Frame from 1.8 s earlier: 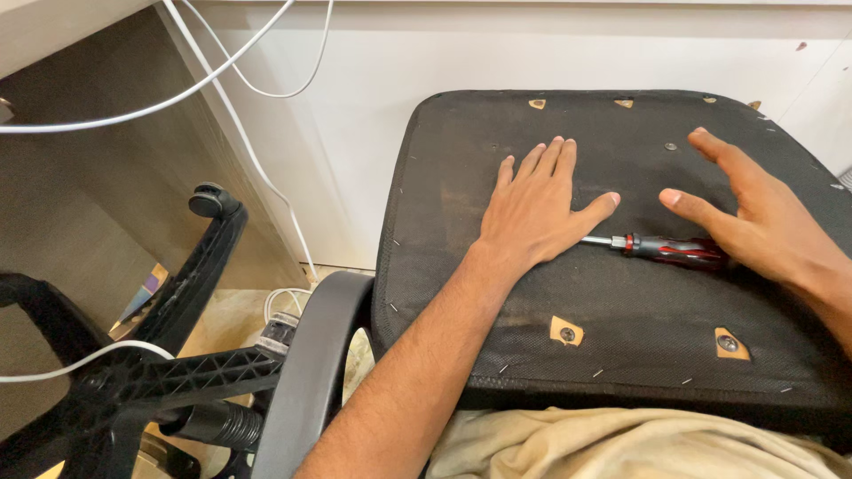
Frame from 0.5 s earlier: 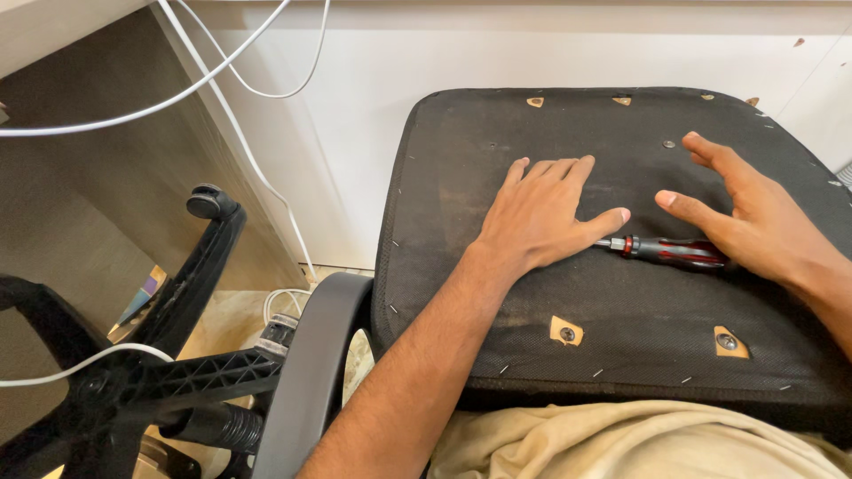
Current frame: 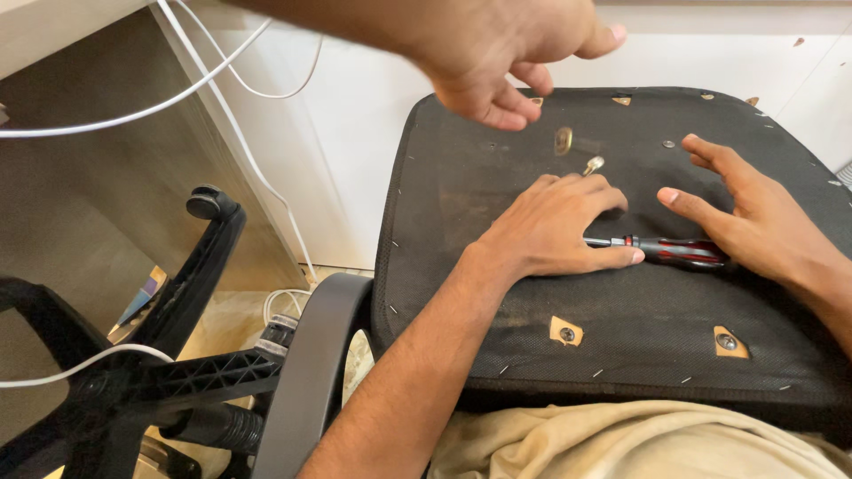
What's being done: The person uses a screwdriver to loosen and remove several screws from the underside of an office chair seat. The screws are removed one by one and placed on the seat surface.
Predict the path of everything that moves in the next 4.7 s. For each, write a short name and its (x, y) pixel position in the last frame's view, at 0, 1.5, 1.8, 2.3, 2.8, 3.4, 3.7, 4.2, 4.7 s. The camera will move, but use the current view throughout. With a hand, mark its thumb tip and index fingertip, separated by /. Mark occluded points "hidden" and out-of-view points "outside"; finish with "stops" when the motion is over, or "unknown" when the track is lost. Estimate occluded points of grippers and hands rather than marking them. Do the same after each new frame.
red and black screwdriver: (648, 249) (702, 145) (705, 144) (748, 90) (754, 69) (723, 67) stops
left hand: (634, 261)/(615, 216) (546, 168)/(545, 153) (548, 166)/(544, 151) (621, 126)/(616, 87) (665, 133)/(671, 115) (683, 125)/(682, 120) (680, 123)/(678, 126) (680, 118)/(683, 108) (687, 113)/(697, 113)
right hand: (666, 199)/(695, 139) (741, 156)/(735, 160) (741, 148)/(733, 158) (800, 74)/(804, 82) (811, 38)/(783, 51) (752, 29)/(737, 38) (743, 23)/(729, 39) (742, 22)/(729, 32) (756, 23)/(722, 39)

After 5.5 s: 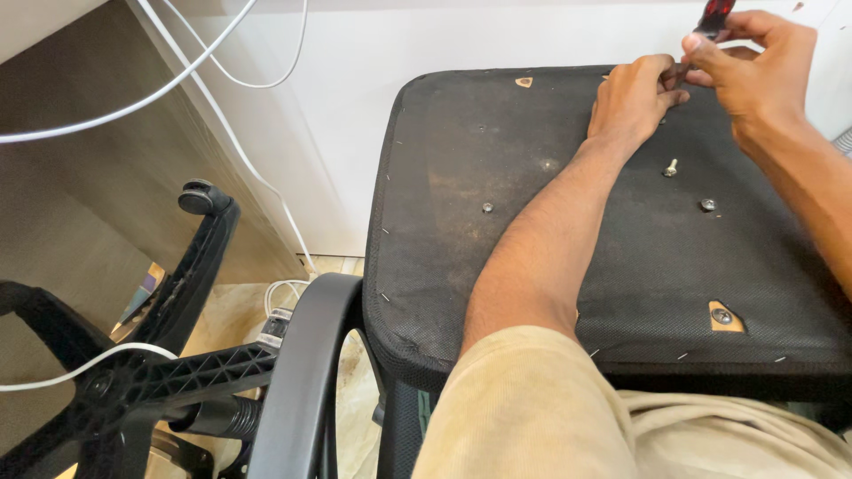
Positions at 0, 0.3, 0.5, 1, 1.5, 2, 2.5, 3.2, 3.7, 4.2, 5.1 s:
red and black screwdriver: (706, 32) (710, 34) (712, 33) (710, 43) (708, 39) (711, 41) (713, 38) (684, 40) (686, 43) (676, 42) (683, 23)
left hand: (687, 96)/(667, 91) (689, 94)/(677, 88) (690, 87)/(686, 89) (691, 100)/(680, 98) (685, 93)/(682, 91) (618, 91)/(637, 78) (716, 12)/(718, 17) (711, 6)/(691, 33) (703, 13)/(690, 40) (723, 12)/(687, 42) (739, 22)/(703, 31)
right hand: (689, 41)/(703, 28) (695, 54)/(703, 40) (704, 52)/(705, 36) (693, 69)/(700, 56) (689, 64)/(688, 52) (692, 70)/(695, 62) (700, 73)/(692, 60) (670, 91)/(674, 84) (674, 91)/(676, 84) (667, 96)/(671, 88) (673, 91)/(681, 84)

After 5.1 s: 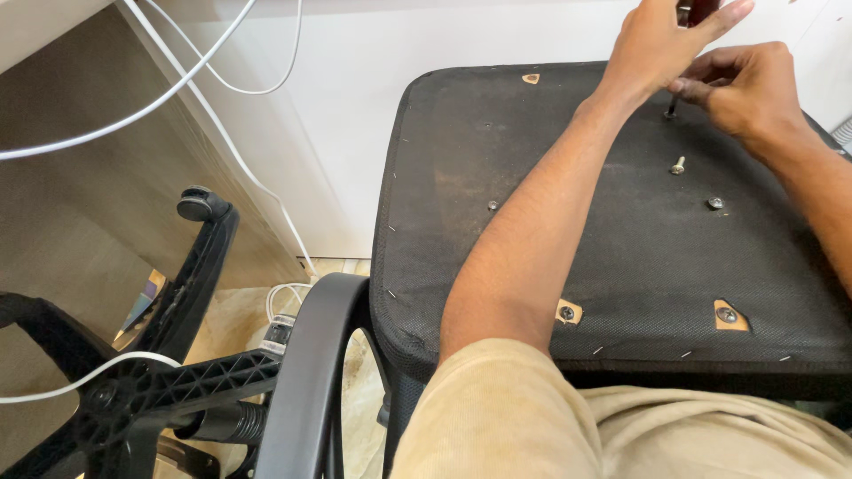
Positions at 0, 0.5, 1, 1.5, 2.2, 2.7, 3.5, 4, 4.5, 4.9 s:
red and black screwdriver: (684, 19) (694, 38) (674, 42) (680, 39) (697, 33) (689, 36) (677, 38) (685, 41) (691, 35) (688, 43)
left hand: (741, 16)/(705, 26) (716, 19)/(694, 13) (686, 20)/(683, 23) (713, 20)/(676, 27) outside/(697, 10) (698, 2)/(699, 16) (700, 31)/(674, 22) (690, 13)/(684, 8) (725, 15)/(703, 16) (712, 20)/(688, 31)
right hand: (676, 87)/(684, 80) (681, 82)/(674, 82) (677, 90)/(676, 81) (673, 93)/(677, 85) (687, 87)/(672, 85) (679, 95)/(677, 89) (677, 94)/(685, 92) (677, 92)/(672, 93) (682, 94)/(686, 90) (681, 89)/(671, 89)

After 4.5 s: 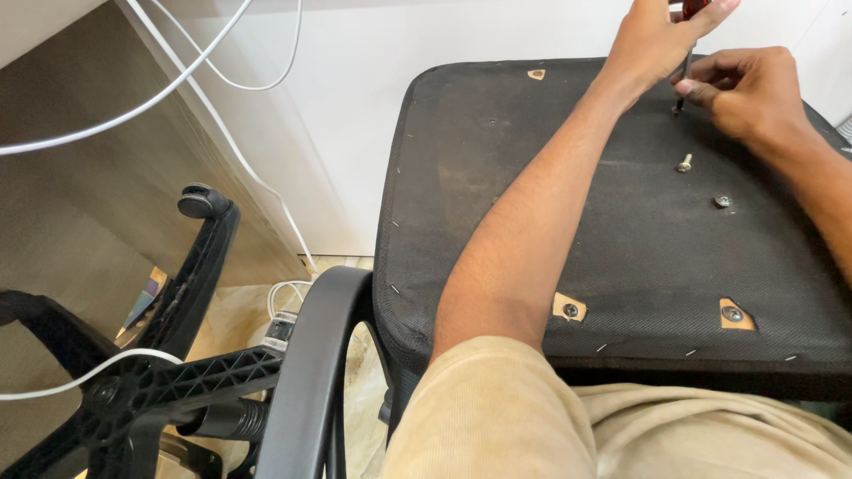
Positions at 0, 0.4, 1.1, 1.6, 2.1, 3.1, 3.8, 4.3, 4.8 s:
red and black screwdriver: (694, 27) (691, 35) (692, 30) (650, 42) (678, 30) (717, 12) (710, 15) (711, 14) (718, 14)
left hand: (729, 6)/(706, 7) (716, 11)/(691, 23) (715, 32)/(688, 12) (695, 41)/(652, 46) (689, 26)/outside (725, 24)/outside (737, 29)/(703, 13) (732, 26)/(712, 3) (738, 20)/outside
right hand: (684, 87)/(689, 83) (683, 83)/(673, 82) (686, 88)/(682, 86) (677, 96)/(671, 91) (676, 91)/(686, 79) (686, 88)/(691, 77) (682, 90)/(689, 80) (688, 87)/(685, 74) (696, 82)/(690, 70)

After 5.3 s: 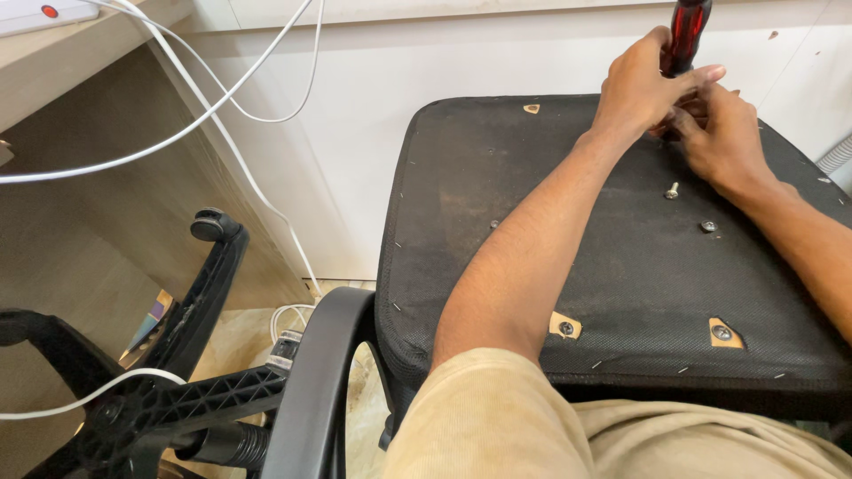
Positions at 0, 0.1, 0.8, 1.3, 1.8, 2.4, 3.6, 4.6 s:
red and black screwdriver: (680, 63) (677, 63) (656, 66) (662, 62) (690, 59) stops
left hand: (718, 77)/(677, 63) (720, 75)/(688, 49) (696, 71)/(661, 67) (713, 67)/(658, 71) (693, 50)/(692, 19) (706, 59)/(694, 22) (703, 71)/(684, 46) (683, 59)/(688, 34)
right hand: (670, 110)/(674, 101) (671, 115)/(672, 108) (662, 122)/(650, 114) (658, 125)/(669, 116) (672, 119)/(668, 112) (666, 122)/(664, 115) (674, 119)/(672, 110) (673, 111)/(659, 111)

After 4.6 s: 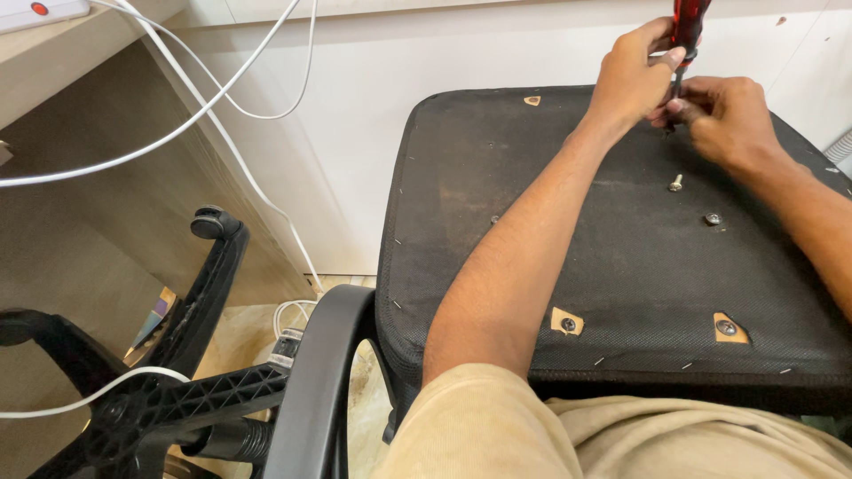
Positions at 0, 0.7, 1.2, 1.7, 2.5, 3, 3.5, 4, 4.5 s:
red and black screwdriver: (684, 51) (681, 50) (687, 53) (678, 52) (691, 54) (718, 49) (708, 45) (689, 39) (677, 51)
left hand: (682, 48)/(687, 23) (704, 53)/(695, 29) (726, 63)/(694, 39) (688, 58)/(691, 25) (673, 75)/(668, 60) (665, 140)/(651, 106) (704, 57)/(700, 22) (706, 37)/(689, 15) (680, 12)/(684, 25)
right hand: (672, 102)/(658, 102) (669, 103)/(675, 96) (674, 104)/(667, 95) (682, 101)/(675, 93) (681, 100)/(671, 92) (689, 94)/(680, 93) (687, 96)/(681, 86) (678, 95)/(674, 86) (669, 103)/(674, 95)

